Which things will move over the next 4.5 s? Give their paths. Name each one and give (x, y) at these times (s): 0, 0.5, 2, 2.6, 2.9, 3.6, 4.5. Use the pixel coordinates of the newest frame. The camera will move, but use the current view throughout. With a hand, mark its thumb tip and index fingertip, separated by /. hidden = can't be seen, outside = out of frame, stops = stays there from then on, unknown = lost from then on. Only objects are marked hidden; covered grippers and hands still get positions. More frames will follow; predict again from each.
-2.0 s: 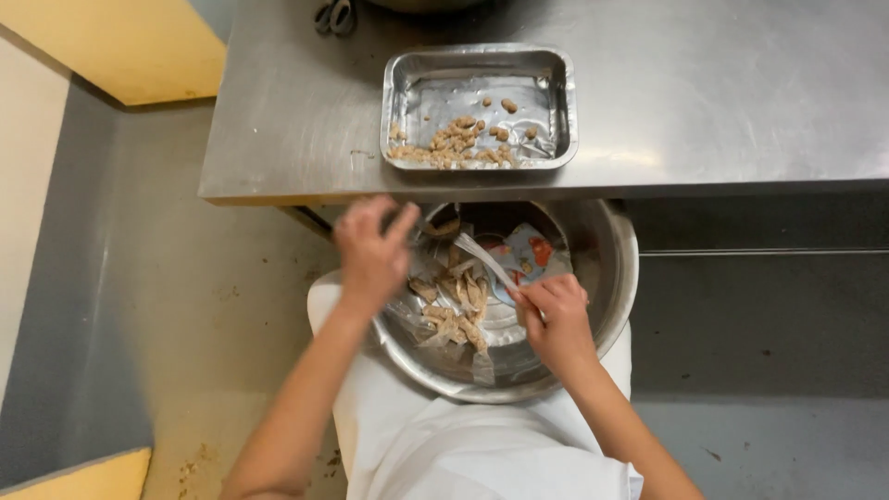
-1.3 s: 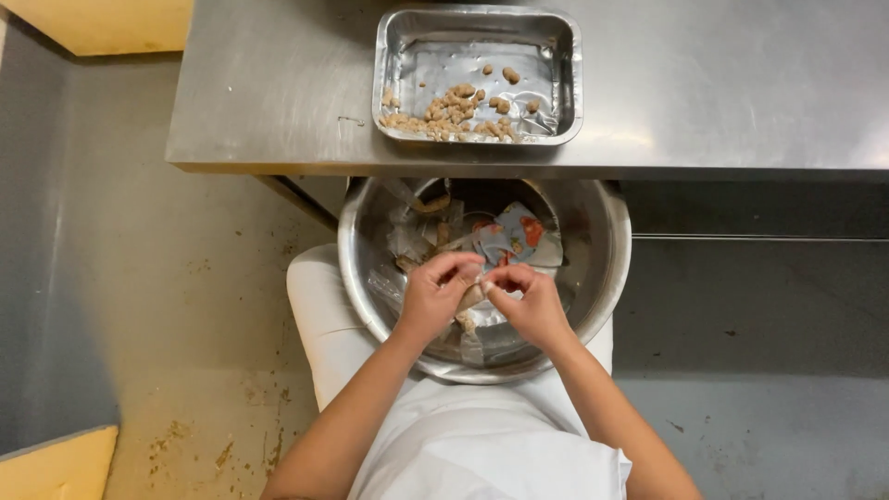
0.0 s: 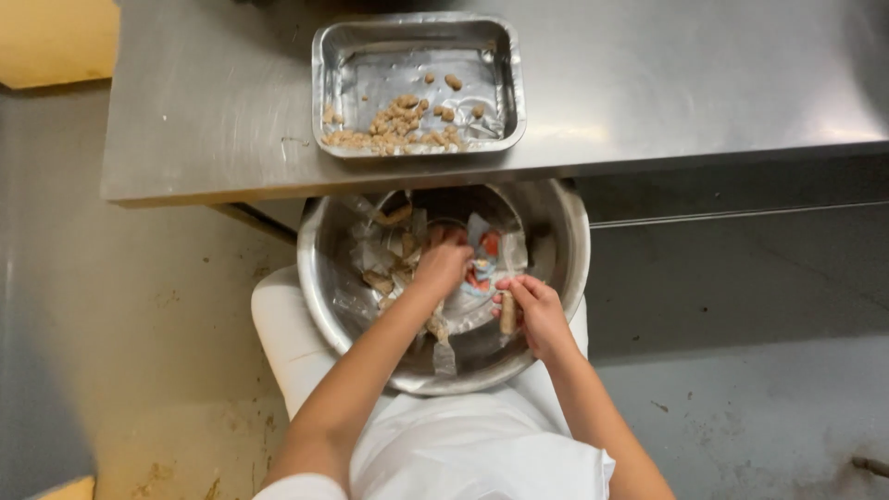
sausage in clear plastic sleeve: hidden hidden (436, 289) (442, 320) (444, 316) (431, 302) (433, 279)
small metal safety pin: (296, 140) (296, 140) (296, 140) (296, 140) (291, 196) (436, 274) (284, 132)
left hand: (470, 262)/(473, 259) (480, 241)/(474, 238) (429, 280)/(431, 278) (278, 166)/(271, 142) (278, 195)/(284, 187) (418, 277)/(413, 287) (434, 292)/(420, 241)
right hand: (514, 280)/(501, 283) (493, 329)/(490, 330) (436, 289)/(426, 288) (446, 325)/(442, 338) (446, 318)/(446, 331) (448, 266)/(437, 269) (443, 277)/(437, 293)

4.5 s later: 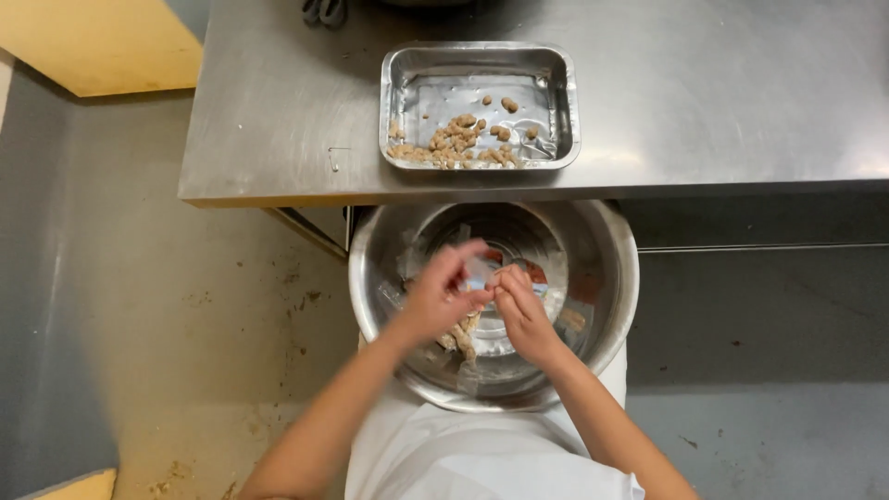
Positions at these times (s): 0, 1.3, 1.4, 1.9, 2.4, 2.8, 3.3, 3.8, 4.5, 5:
light blue cloth with orange print: (511, 272) (511, 272) (511, 272) (511, 272) (511, 272) (528, 286) (515, 250) stops
sausage in clear plastic sleeve: (490, 287) (514, 309) (518, 316) (522, 317) (528, 327) (526, 309) (523, 309) (482, 344) (493, 324) (508, 299)
small metal safety pin: (339, 149) (339, 149) (339, 149) (339, 149) hidden hidden hidden hidden hidden (345, 196)
left hand: (495, 299)/(483, 249) (504, 319)/(498, 326) (503, 321)/(509, 322) (520, 312)/(526, 312) (495, 295)/(499, 280) (528, 291)/(527, 293) (532, 320)/(530, 287) (489, 335)/(485, 292) (469, 236)/(475, 265) (347, 200)/(344, 181)
right hand: (501, 286)/(494, 301) (523, 307)/(525, 303) (525, 311)/(524, 303) (525, 319)/(526, 315) (534, 301)/(523, 302) (527, 307)/(522, 317) (533, 321)/(525, 321) (487, 308)/(480, 308) (500, 313)/(497, 332) (515, 294)/(510, 299)

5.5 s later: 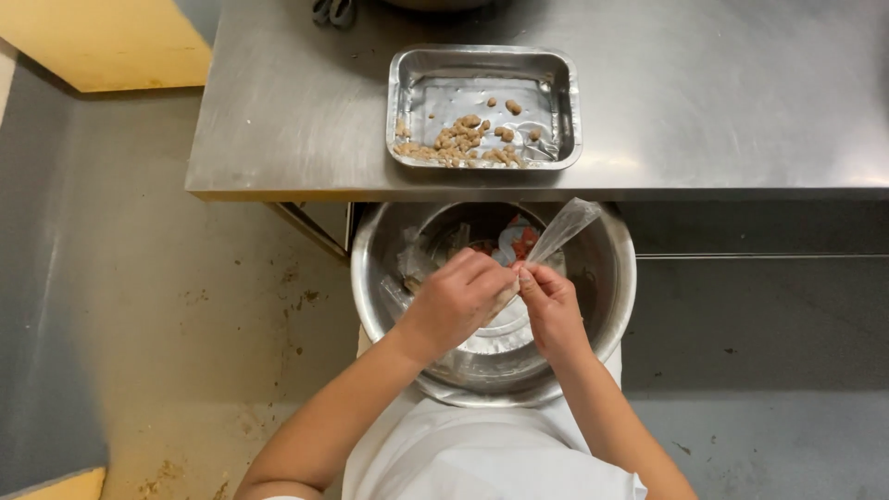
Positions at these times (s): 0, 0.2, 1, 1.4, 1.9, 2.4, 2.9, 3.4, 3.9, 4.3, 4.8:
light blue cloth with orange print: (515, 243) (515, 243) (515, 243) (515, 243) (515, 243) (515, 243) (528, 238) (538, 281) (495, 237) stops
sausage in clear plastic sleeve: (504, 294) (502, 286) (488, 266) (483, 312) (495, 309) (495, 320) (523, 316) (538, 299) (509, 290) hidden hidden
sausage in clear plastic sleeve: hidden hidden hidden hidden hidden hidden hidden hidden hidden (461, 290) (487, 303)
small metal safety pin: (513, 282) (470, 247) (344, 143) stops
left hand: (509, 278)/(519, 279) (502, 270)/(512, 271) (512, 296)/(518, 312) (478, 272)/(487, 273) (491, 310)/(493, 307) (491, 320)/(495, 313) (519, 252)/(523, 246) (545, 280)/(539, 282) (505, 302)/(525, 275) (459, 236)/(461, 218) (501, 266)/(514, 273)
right hand: (521, 270)/(511, 268) (522, 267)/(512, 267) (510, 271)/(509, 270) (497, 303)/(496, 292) (498, 307)/(496, 299) (499, 323)/(493, 322) (533, 289)/(525, 292) (535, 297)/(525, 301) (523, 282)/(515, 280) (460, 294)/(463, 283) (489, 296)/(476, 296)

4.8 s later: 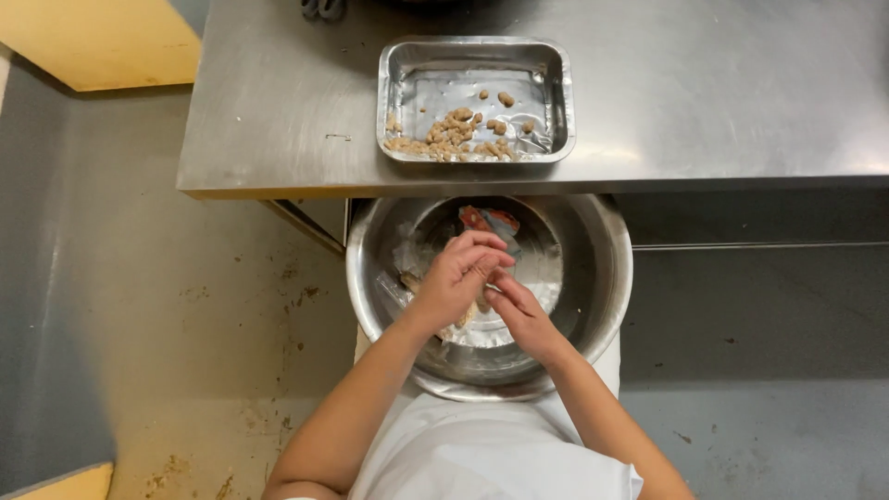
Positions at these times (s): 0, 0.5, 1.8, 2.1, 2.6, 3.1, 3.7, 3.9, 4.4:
sausage in clear plastic sleeve: (483, 296) (476, 289) (495, 293) (500, 300) (502, 319) (524, 288) (508, 288) (509, 295) (505, 309)
small metal safety pin: (338, 136) (338, 136) (503, 260) (353, 140) (346, 142) (346, 142) (498, 255) (516, 274) (339, 142)
left hand: (496, 258)/(509, 265) (484, 261)/(477, 273) (496, 269)/(490, 277) (345, 141)/(359, 134) (495, 264)/(501, 269) (360, 162)/(352, 128) (483, 259)/(503, 256) (500, 272)/(519, 271) (407, 175)/(427, 159)
right hand: (486, 289)/(473, 288) (478, 285)/(460, 301) (510, 256)/(507, 260) (517, 260)/(506, 266) (505, 285)/(488, 292) (524, 282)/(514, 296) (537, 255)/(532, 265) (537, 256)/(531, 270) (512, 271)/(505, 283)

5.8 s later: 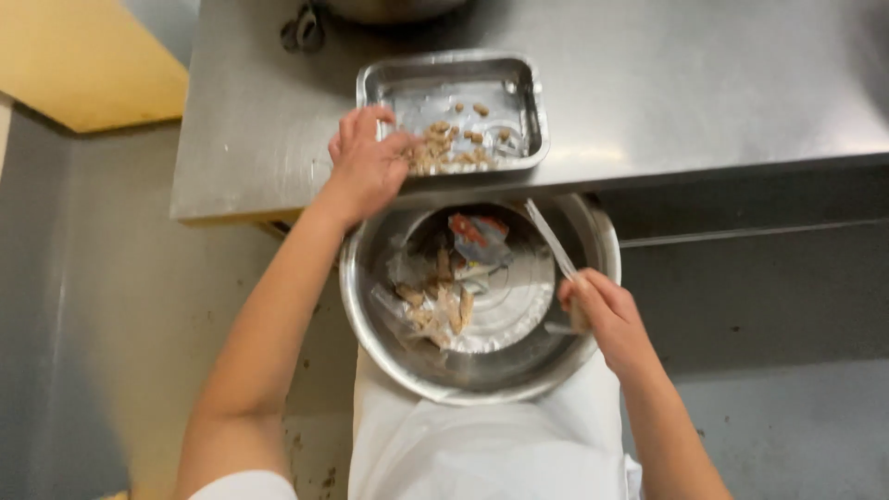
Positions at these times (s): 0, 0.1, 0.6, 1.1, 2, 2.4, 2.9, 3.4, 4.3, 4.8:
light blue cloth with orange print: (479, 239) (479, 239) (479, 239) (479, 239) (479, 239) (487, 252) (538, 264) (494, 238) stops
sausage in clear plastic sleeve: (576, 310) (551, 300) (470, 278) (478, 296) (508, 302) (528, 317) (550, 288) (431, 99) hidden hidden
left hand: (401, 164)/(413, 146) (385, 188)/(407, 133) (485, 299)/(496, 310) (479, 288)/(480, 279) (501, 298)/(505, 299) (491, 276)/(491, 274) (544, 251)/(537, 245) (421, 151)/(408, 83) (475, 264)/(479, 284) (328, 189)/(326, 164)
right hand: (579, 279)/(561, 298) (552, 288)/(542, 303) (496, 268)/(489, 268) (489, 295)/(488, 291) (509, 303)/(500, 299) (528, 290)/(518, 292) (546, 282)/(538, 278) (479, 333)/(458, 325) (479, 311)/(467, 317) (474, 312)/(465, 321)

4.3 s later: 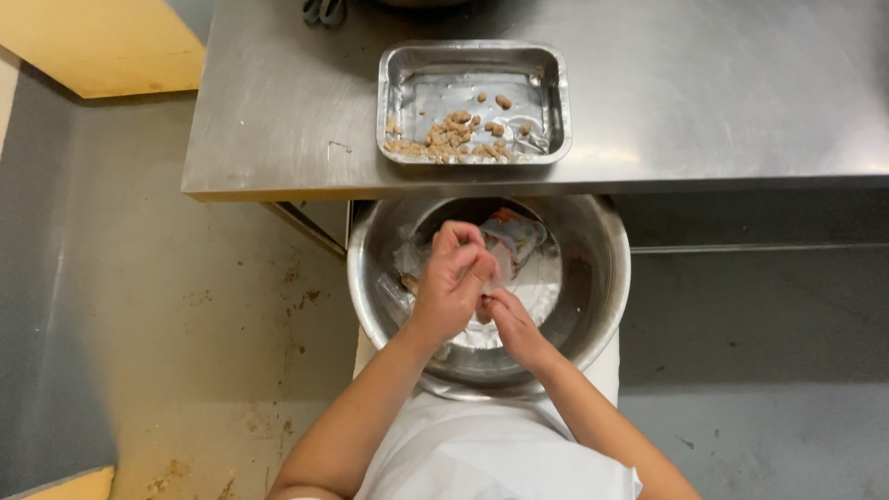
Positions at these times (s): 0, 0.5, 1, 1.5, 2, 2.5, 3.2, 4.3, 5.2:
light blue cloth with orange print: (513, 236) (513, 236) (513, 236) (513, 236) (513, 236) (513, 236) (513, 236) (516, 235) (536, 267)
sausage in clear plastic sleeve: (485, 307) (485, 305) (485, 275) (501, 265) (496, 272) (508, 270) (494, 285) (530, 320) (545, 306)
small metal safety pin: (339, 144) (341, 151) (456, 236) (501, 250) (346, 147) (346, 148) (346, 148) (346, 148) hidden
left hand: (491, 258)/(493, 278) (342, 174)/(341, 149) (434, 230)/(449, 232) (492, 266)/(489, 275) (343, 145)/(349, 142) (520, 279)/(528, 285) (489, 287)/(491, 286) (514, 269)/(516, 255) (512, 272)/(517, 241)
right hand: (487, 306)/(475, 311) (484, 306)/(474, 315) (500, 257)/(499, 255) (506, 254)/(503, 265) (497, 261)/(494, 266) (502, 263)/(502, 255) (497, 287)/(494, 284) (536, 291)/(525, 291) (542, 306)/(531, 310)

